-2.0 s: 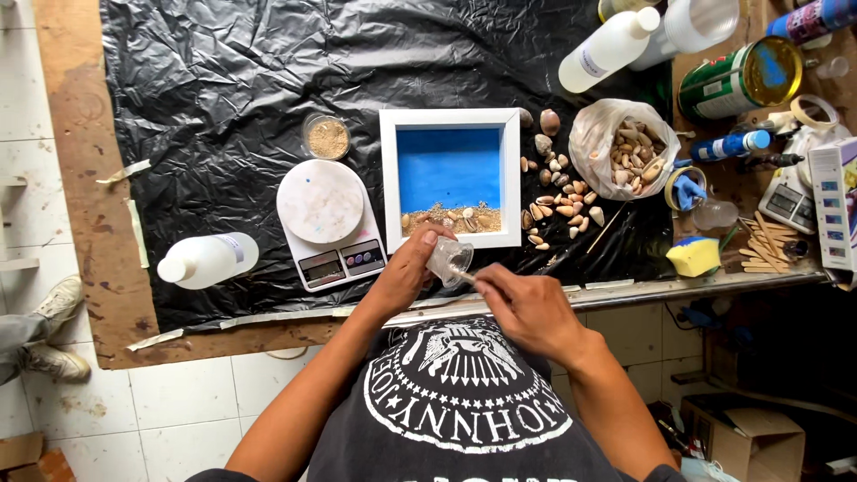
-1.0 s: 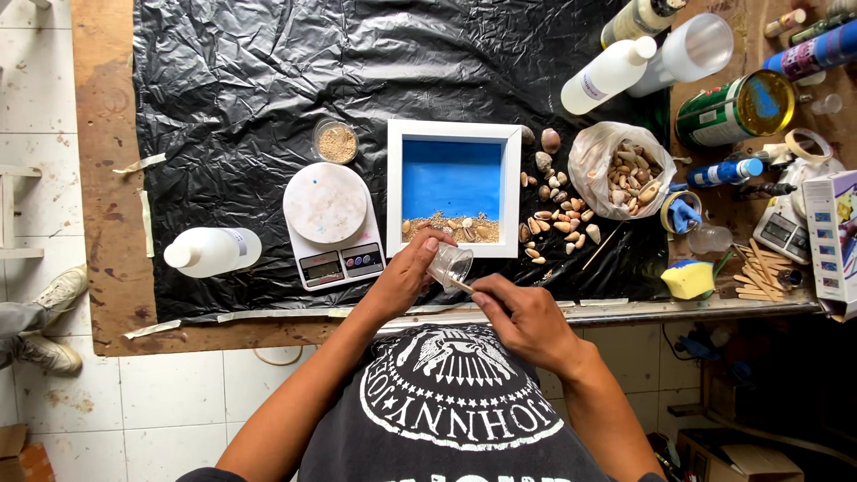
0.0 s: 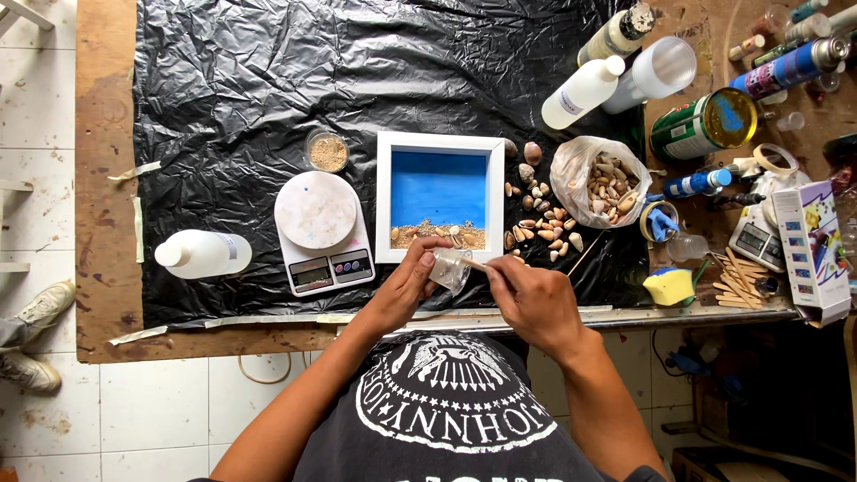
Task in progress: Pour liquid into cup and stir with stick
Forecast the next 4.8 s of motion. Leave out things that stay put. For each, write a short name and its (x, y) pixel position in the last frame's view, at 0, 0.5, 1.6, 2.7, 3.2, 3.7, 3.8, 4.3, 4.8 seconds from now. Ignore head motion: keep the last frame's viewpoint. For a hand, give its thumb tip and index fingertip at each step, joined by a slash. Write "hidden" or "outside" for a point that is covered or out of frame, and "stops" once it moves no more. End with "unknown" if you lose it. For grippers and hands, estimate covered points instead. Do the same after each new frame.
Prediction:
small clear plastic cup: (450, 269) (451, 267) (446, 265) (431, 254) (434, 254) (424, 244) (424, 244) (434, 254) (437, 258)
wooden stirring stick: (475, 265) (478, 265) (466, 277) (459, 275) (449, 263) (460, 264) (446, 265) (457, 256) (454, 278)
left hand: (428, 256)/(451, 248) (426, 257)/(448, 247) (419, 248)/(448, 240) (401, 237)/(430, 230) (405, 241)/(431, 231) (399, 241)/(422, 227) (402, 240)/(424, 224) (406, 242)/(428, 232) (410, 242)/(434, 234)
right hand: (491, 275)/(486, 273) (498, 275)/(487, 271) (485, 288)/(479, 284) (496, 297)/(478, 284) (475, 281)/(465, 267) (481, 294)/(476, 275) (465, 300)/(461, 281) (476, 273)/(468, 261) (472, 281)/(470, 283)

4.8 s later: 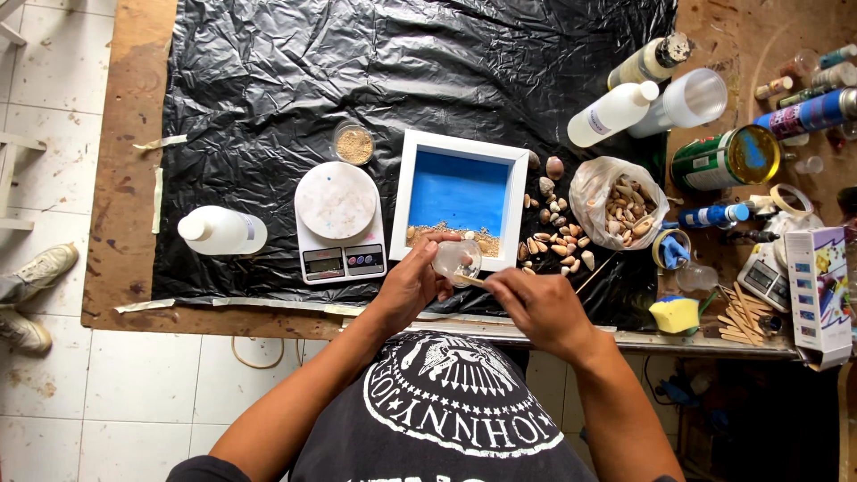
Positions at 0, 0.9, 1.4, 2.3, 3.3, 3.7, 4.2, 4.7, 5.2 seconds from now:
small clear plastic cup: (457, 260) (458, 268) (463, 274) (465, 275) (462, 273) (450, 271) (432, 286) (430, 280) (421, 272)
wooden stirring stick: (473, 281) (473, 278) (476, 278) (485, 281) (482, 269) (471, 277) (447, 297) (446, 290) (433, 273)
left hand: (433, 241)/(456, 235) (442, 249)/(461, 243) (449, 254)/(466, 248) (446, 254)/(466, 249) (445, 252)/(464, 248) (432, 254)/(451, 249) (416, 265)/(435, 264) (414, 260)/(433, 258) (415, 234)/(432, 264)
right hand: (491, 286)/(488, 288) (496, 287)/(486, 291) (497, 282)/(487, 287) (503, 285)/(503, 290) (504, 273)/(502, 276) (486, 289)/(485, 290) (459, 302)/(454, 303) (455, 300)/(452, 295) (455, 279)/(447, 281)

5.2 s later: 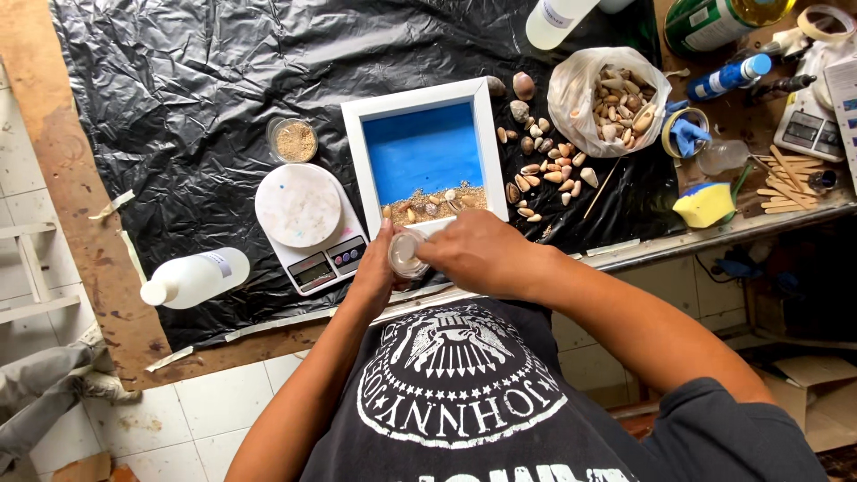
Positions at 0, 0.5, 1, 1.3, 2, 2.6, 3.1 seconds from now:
wooden stirring stick: (415, 256) (411, 250) (417, 247) (419, 231) (421, 229) (421, 239) (420, 240)
right hand: (439, 255)/(433, 259) (433, 255)/(431, 259) (434, 252)/(437, 259) (434, 241)/(441, 246) (439, 239)/(438, 239) (433, 241)/(436, 243) (440, 256)/(444, 254)

